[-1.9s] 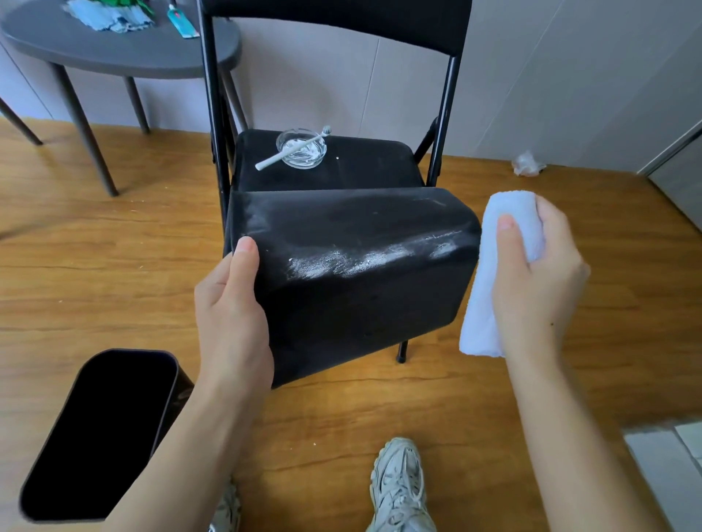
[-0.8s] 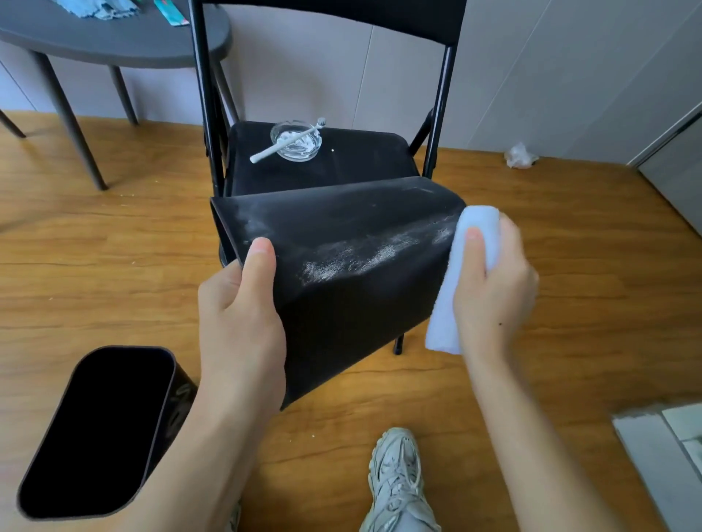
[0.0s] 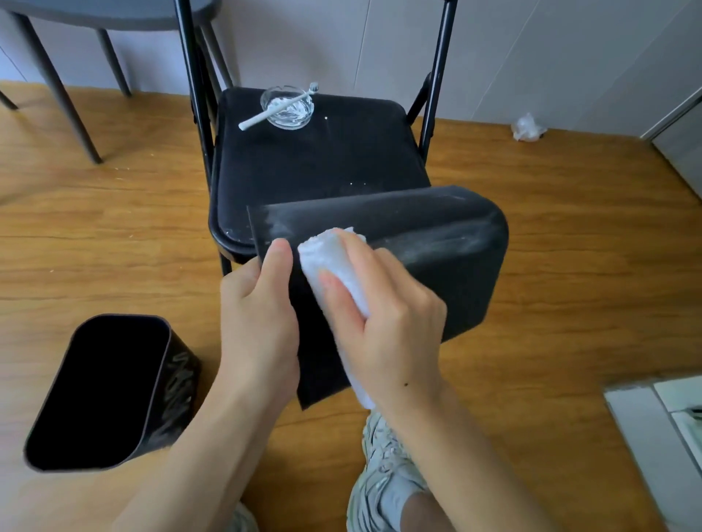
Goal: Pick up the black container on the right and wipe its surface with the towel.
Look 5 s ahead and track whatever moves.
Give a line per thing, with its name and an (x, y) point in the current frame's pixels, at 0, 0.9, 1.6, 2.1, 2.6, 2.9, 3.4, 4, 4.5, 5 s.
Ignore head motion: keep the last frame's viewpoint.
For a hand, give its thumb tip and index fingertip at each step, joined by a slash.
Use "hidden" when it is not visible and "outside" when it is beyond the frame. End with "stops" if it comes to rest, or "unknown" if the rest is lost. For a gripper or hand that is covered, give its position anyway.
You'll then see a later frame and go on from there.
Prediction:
black plastic bin: (384, 274) (338, 279) (324, 312) (320, 304) (315, 295) (309, 294) (324, 302) (321, 280) (289, 293) (277, 277)
white towel: (340, 302) (346, 333) (406, 292) (382, 298) (486, 276) (315, 326) (463, 295) (405, 319) (349, 349) (357, 338)
left hand: (286, 235)/(308, 282) (296, 251)/(288, 317) (261, 249)/(293, 276) unknown
right hand: (333, 254)/(340, 230) (355, 267)/(360, 251) (417, 239)/(427, 222) (384, 241)/(393, 220) (513, 214)/(514, 200) (304, 270)/(311, 237) (479, 244)/(472, 245) (387, 242)/(378, 224) (322, 252)/(328, 271) (308, 235)/(315, 254)

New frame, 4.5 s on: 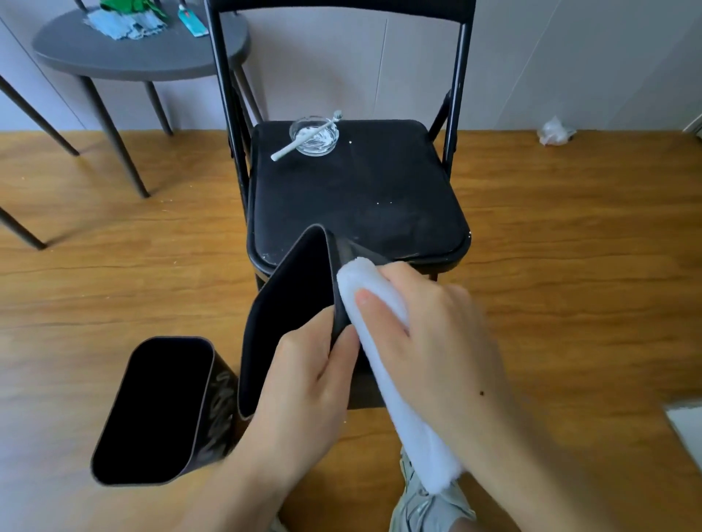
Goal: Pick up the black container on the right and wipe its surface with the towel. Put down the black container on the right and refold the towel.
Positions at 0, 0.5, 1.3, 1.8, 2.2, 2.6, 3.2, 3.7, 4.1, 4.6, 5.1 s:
black plastic bin: (329, 318) (318, 303) (370, 304) (398, 327) (395, 328) (392, 330) (468, 364) (488, 372) (501, 378) (515, 361) (528, 354)
white towel: (389, 371) (397, 360) (539, 342) (573, 378) (539, 350) (556, 353) (668, 408) (640, 407) (626, 404) (629, 399) (624, 402)
left hand: (359, 317)/(352, 359) (349, 308)/(334, 349) (314, 290)/(318, 318) (302, 286)/(314, 278) unknown
right hand: (360, 280)/(365, 296) (346, 265)/(353, 281) (533, 272)/(526, 296) (540, 302)/(557, 334) (528, 282)/(517, 276) (568, 301)/(568, 323) (690, 351)/(675, 355) (643, 361)/(656, 383) (636, 359)/(630, 378) (636, 352)/(628, 363) (622, 350)/(629, 372)

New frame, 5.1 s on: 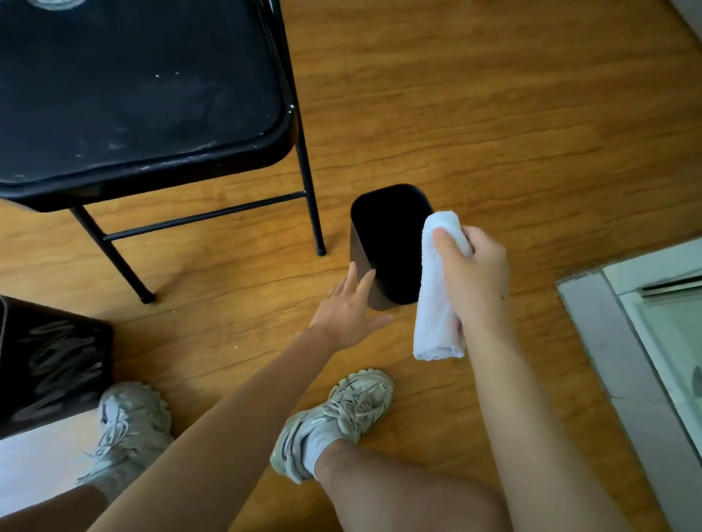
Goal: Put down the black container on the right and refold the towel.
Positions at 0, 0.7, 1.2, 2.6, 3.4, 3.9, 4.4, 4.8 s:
white towel: (438, 287) outside outside outside outside outside outside outside
left hand: (392, 315)/(371, 267) outside outside outside outside outside outside outside
right hand: (442, 230)/(444, 254) outside outside (13, 220)/outside outside outside outside/(32, 211) outside/(46, 314)

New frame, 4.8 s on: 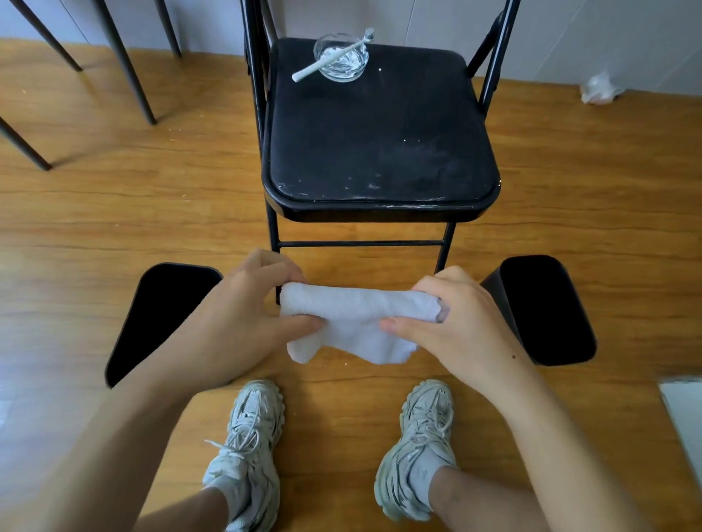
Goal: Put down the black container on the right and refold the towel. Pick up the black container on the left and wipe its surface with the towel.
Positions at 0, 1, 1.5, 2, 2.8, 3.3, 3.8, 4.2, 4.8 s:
black plastic bin with white scribbles: (162, 318) (162, 318) (162, 318) (181, 334) (177, 330) (161, 279) (98, 251) outside (332, 306)
white towel: (360, 320) (401, 276) (398, 295) (390, 265) (373, 291) (364, 212) (368, 242) (368, 311) (578, 295)
left hand: (327, 317)/(319, 297) (383, 333)/(382, 266) (397, 307)/(390, 277) (221, 276)/(215, 273) (204, 338)/(199, 349) (179, 294)/(185, 321) (124, 263)/(132, 296) outside/(16, 209) (243, 308)/(268, 316)
right hand: (376, 319)/(401, 313) (400, 253)/(419, 235) (419, 250)/(376, 265) (389, 230)/(411, 233) (366, 253)/(366, 262) (374, 187)/(371, 195) (377, 219)/(378, 220) (376, 279)/(376, 286) (587, 247)/(597, 246)

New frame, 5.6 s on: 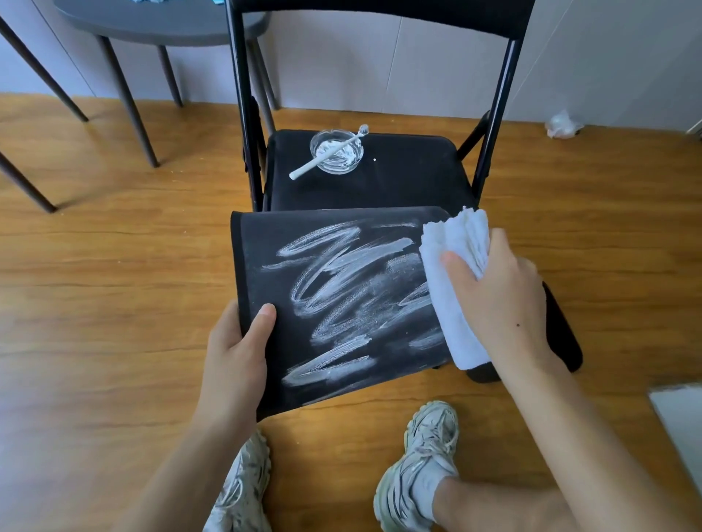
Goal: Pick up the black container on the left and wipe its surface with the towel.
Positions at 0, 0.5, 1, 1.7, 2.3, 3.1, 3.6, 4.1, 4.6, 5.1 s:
black plastic bin with white scribbles: (346, 305) (344, 299) (351, 294) (345, 284) stops
white towel: (455, 287) (446, 287) (421, 319) (429, 322) (445, 331) (431, 235) (369, 296) (369, 305) (342, 315) (364, 249)
left hand: (267, 303)/(282, 292) (267, 291)/(287, 291) (264, 285)/(269, 263) (269, 272)/(237, 223) (269, 273)/(239, 222) (270, 273)/(241, 222) (269, 272)/(239, 223) (270, 271)/(275, 245) stops
right hand: (449, 248)/(476, 253) (420, 254)/(454, 249) (416, 295)/(423, 285) (419, 294)/(412, 264) (436, 301)/(429, 276) (428, 199)/(438, 214) (368, 260)/(362, 243) (372, 271)/(374, 272) (345, 278)/(346, 276) (373, 212)/(372, 212)

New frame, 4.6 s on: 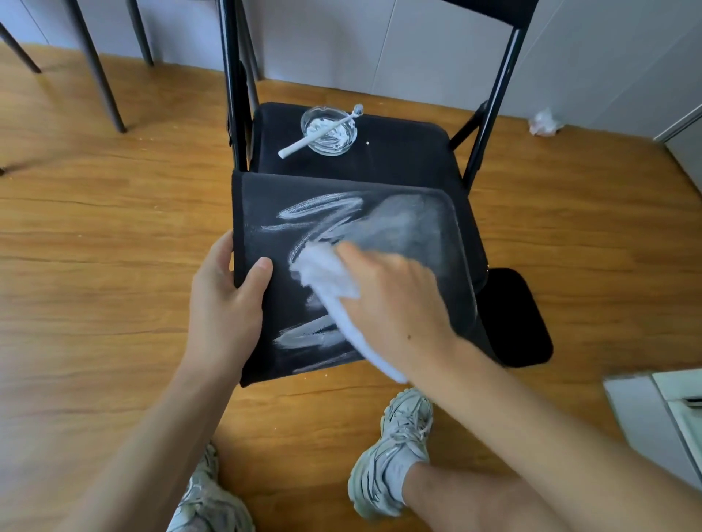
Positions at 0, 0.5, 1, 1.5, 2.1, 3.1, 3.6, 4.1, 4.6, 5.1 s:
black plastic bin with white scribbles: (351, 274) (347, 274) (352, 270) (341, 277) (349, 273) (340, 261) (349, 262) (349, 266) (342, 260) (346, 259)
white towel: (340, 307) (363, 238) (427, 208) (353, 207) (268, 191) (288, 325) (274, 222) (328, 222) (418, 199) (313, 221)
left hand: (262, 257)/(269, 226) (263, 256)/(270, 226) (265, 255)/(272, 223) (261, 260)/(275, 228) (258, 260)/(269, 223) (211, 227)/(268, 268) (241, 252)/(249, 283) (243, 249)/(255, 282) (239, 242)/(257, 278) (239, 258)/(248, 285)
right hand: (346, 269)/(344, 266) (375, 199)/(373, 199) (439, 176)/(436, 165) (364, 166)/(365, 164) (274, 150)/(274, 151) (284, 301)/(287, 293) (282, 174)/(282, 169) (328, 176)/(345, 172) (430, 166)/(440, 155) (328, 183)/(328, 174)

